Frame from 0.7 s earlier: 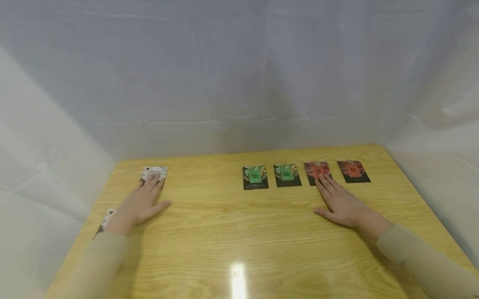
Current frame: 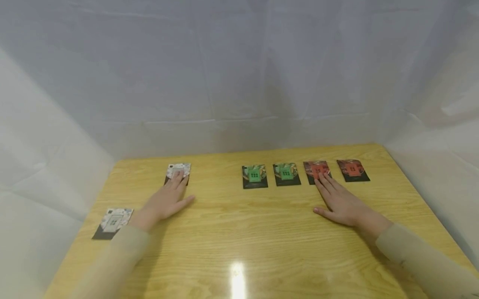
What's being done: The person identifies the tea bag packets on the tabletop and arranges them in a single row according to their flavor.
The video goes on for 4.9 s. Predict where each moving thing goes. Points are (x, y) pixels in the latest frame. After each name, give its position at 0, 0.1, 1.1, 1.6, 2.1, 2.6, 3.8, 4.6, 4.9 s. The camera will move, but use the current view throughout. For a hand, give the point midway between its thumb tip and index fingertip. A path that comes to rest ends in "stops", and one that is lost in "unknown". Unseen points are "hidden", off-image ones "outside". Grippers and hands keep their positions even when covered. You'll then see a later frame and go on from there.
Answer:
white and black tea bag packet: (177, 175) (182, 175) (219, 178) stops
white and black tea bag packet: (113, 223) (113, 223) (113, 223) (113, 223) (113, 223) (113, 223) hidden (117, 219) (132, 211)
left hand: (187, 184) (192, 184) (230, 190) (233, 190) (231, 186) (199, 186) (133, 213) (138, 216) (150, 208)

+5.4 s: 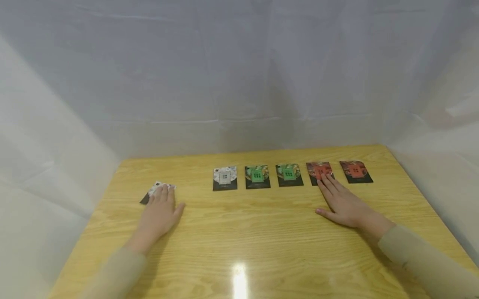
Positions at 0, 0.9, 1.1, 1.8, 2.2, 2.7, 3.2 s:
white and black tea bag packet: (158, 195) (184, 184) (184, 183) (185, 183) (190, 181) stops
left hand: (174, 193) (195, 183) (190, 186) (191, 187) (198, 184) stops

